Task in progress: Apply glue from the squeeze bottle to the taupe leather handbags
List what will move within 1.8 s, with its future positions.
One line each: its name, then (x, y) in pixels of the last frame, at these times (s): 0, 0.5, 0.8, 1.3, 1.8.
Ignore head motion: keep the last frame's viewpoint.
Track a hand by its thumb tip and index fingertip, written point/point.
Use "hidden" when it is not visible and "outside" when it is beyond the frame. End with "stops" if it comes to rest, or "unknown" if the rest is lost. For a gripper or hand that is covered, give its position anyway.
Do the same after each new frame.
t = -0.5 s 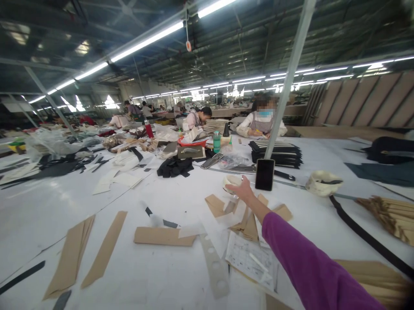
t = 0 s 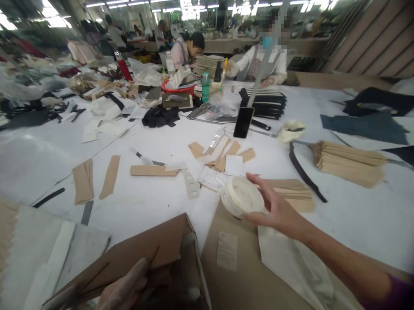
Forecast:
round white plastic tub: (243, 198) (268, 283) (277, 303) (255, 295) (240, 293)
right hand: (244, 212)/(247, 174) outside/(272, 256) outside/(281, 271) outside/(257, 267) outside/(238, 254)

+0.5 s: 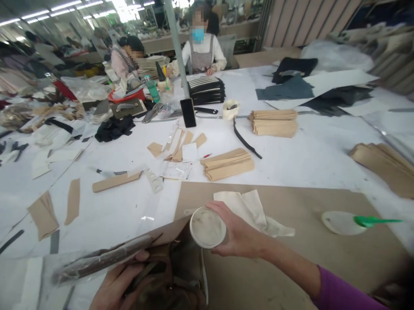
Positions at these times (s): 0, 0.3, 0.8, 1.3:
taupe leather handbag with wrapped handles: (152, 267) (160, 266) (166, 268) (165, 270)
round white plastic tub: (208, 227) (213, 237) (200, 239) (191, 244)
left hand: (142, 279)/(146, 266) (157, 272)/(158, 262) (160, 268)/(162, 264) (161, 272)/(163, 263)
right hand: (213, 251)/(204, 207) (218, 266)/(209, 214) (204, 268)/(195, 219) (186, 270)/(183, 216)

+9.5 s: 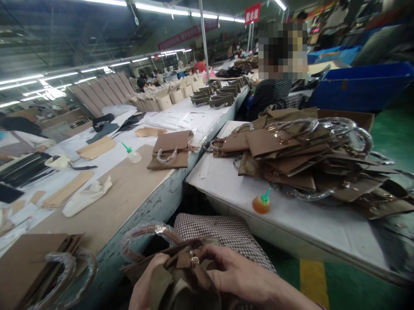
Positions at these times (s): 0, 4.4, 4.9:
taupe leather handbag with wrapped handles: (178, 276) hidden (164, 255)
right hand: (197, 277)/(189, 266) (266, 219)/(279, 204) (255, 208)/(263, 199)

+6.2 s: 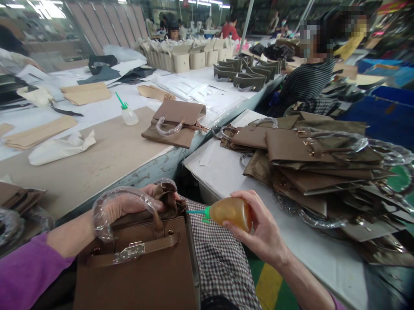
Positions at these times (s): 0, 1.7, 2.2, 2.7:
amber glue squeeze bottle with green nozzle: (230, 214) (230, 245) (231, 256) (231, 256)
left hand: (161, 190)/(170, 187) (168, 209)/(177, 195) (168, 209)/(175, 195) unknown
right hand: (224, 220)/(231, 197) (223, 256)/(222, 226) (222, 271)/(220, 240) (224, 270)/(221, 242)

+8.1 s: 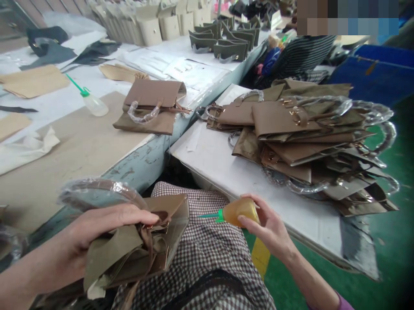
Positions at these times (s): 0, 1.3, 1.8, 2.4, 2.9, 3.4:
taupe leather handbag with wrapped handles: (139, 241) (134, 246) (133, 248) (130, 254) stops
amber glue squeeze bottle with green nozzle: (239, 213) (214, 202) (221, 208) (217, 212) (216, 212) hidden
left hand: (132, 244)/(148, 218) (131, 274)/(151, 241) (132, 291)/(150, 260) (127, 309)/(148, 270) outside/(152, 273) outside/(155, 274)
right hand: (238, 214)/(241, 198) (209, 209)/(212, 189) (218, 209)/(221, 196) (211, 215)/(215, 199) (213, 208)/(215, 202) unknown

